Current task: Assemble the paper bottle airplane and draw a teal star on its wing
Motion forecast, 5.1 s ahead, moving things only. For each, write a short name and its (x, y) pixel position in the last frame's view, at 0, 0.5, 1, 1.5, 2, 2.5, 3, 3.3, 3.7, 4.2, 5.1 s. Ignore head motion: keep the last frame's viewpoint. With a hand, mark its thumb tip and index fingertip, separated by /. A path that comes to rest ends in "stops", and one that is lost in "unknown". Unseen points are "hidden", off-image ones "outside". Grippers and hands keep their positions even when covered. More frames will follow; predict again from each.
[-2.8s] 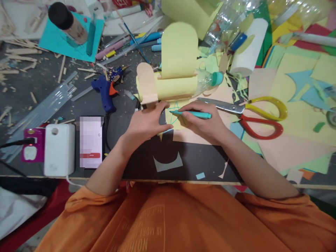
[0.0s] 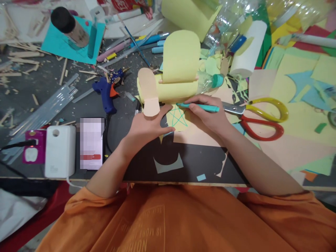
teal marker pen: (198, 107) (198, 107) (200, 109) (199, 107) (199, 108) (200, 107) (201, 108) (201, 107) (207, 105) (199, 112) (198, 113)
right hand: (188, 106)/(184, 108) (189, 106)/(185, 109) (188, 107)/(185, 111) (189, 105)/(186, 109) (189, 106)/(186, 111) (190, 105)/(186, 109) (189, 106)/(187, 111) (191, 106)/(189, 111) (197, 103)/(192, 107) (183, 111)/(185, 111) (184, 112)/(188, 116)

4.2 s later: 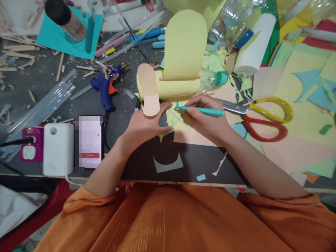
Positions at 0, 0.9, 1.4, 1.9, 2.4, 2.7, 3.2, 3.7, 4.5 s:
teal marker pen: (201, 111) (200, 112) (199, 112) (198, 112) (197, 113) (196, 113) stops
right hand: (184, 110)/(187, 109) (185, 110)/(189, 115) (186, 111)/(189, 117) (184, 110)/(189, 116) (181, 112)/(187, 117) (180, 112)/(186, 117) (181, 112)/(185, 117) (180, 113)/(183, 117) (179, 113)/(180, 117)

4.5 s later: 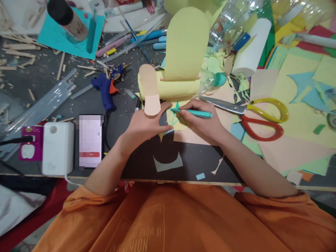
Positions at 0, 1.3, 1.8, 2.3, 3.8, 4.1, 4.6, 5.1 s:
teal marker pen: (193, 113) (193, 114) (195, 114) (196, 114) (199, 112) (199, 111) (212, 108) (205, 107)
right hand: (179, 112)/(180, 117) (179, 114)/(182, 118) (181, 115)/(184, 119) (181, 114)/(185, 118) (186, 110)/(190, 114) (186, 109)/(190, 114) (192, 104)/(192, 107) (186, 105)/(193, 111)

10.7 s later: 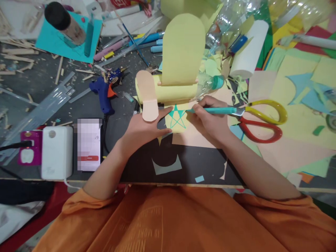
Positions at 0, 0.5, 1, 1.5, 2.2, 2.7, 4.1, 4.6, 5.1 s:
teal marker pen: (211, 111) (206, 113) (211, 109) (208, 110) (212, 109) (209, 110) (208, 109) (207, 111) (203, 111)
yellow paper-covered bottle airplane: (176, 92) (176, 93) (176, 92) (176, 93) (175, 92) (175, 92) (176, 86) (176, 86) (177, 89)
right hand: (193, 108)/(200, 117) (189, 109)/(196, 118) (194, 106)/(201, 115) (192, 107)/(199, 115) (196, 107)/(204, 114) (192, 108)/(200, 116) (190, 108)/(191, 108) (190, 108)/(193, 106) (187, 107)/(193, 112)

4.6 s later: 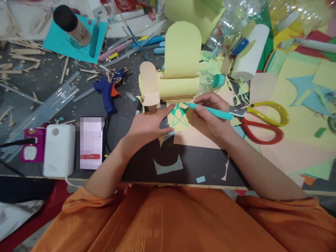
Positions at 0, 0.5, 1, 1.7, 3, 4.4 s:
teal marker pen: (209, 111) (205, 111) (201, 112) (199, 115) (200, 115) (202, 113)
yellow paper-covered bottle airplane: (178, 86) (179, 89) (179, 90) stops
left hand: (171, 127)/(173, 105) (168, 123)/(171, 109) (171, 127)/(171, 106) (171, 127)/(169, 109) stops
right hand: (192, 108)/(195, 106) (188, 107)/(194, 112) (186, 106)/(197, 116) (185, 113)/(193, 119) (184, 114)/(194, 121) (189, 110)/(199, 117)

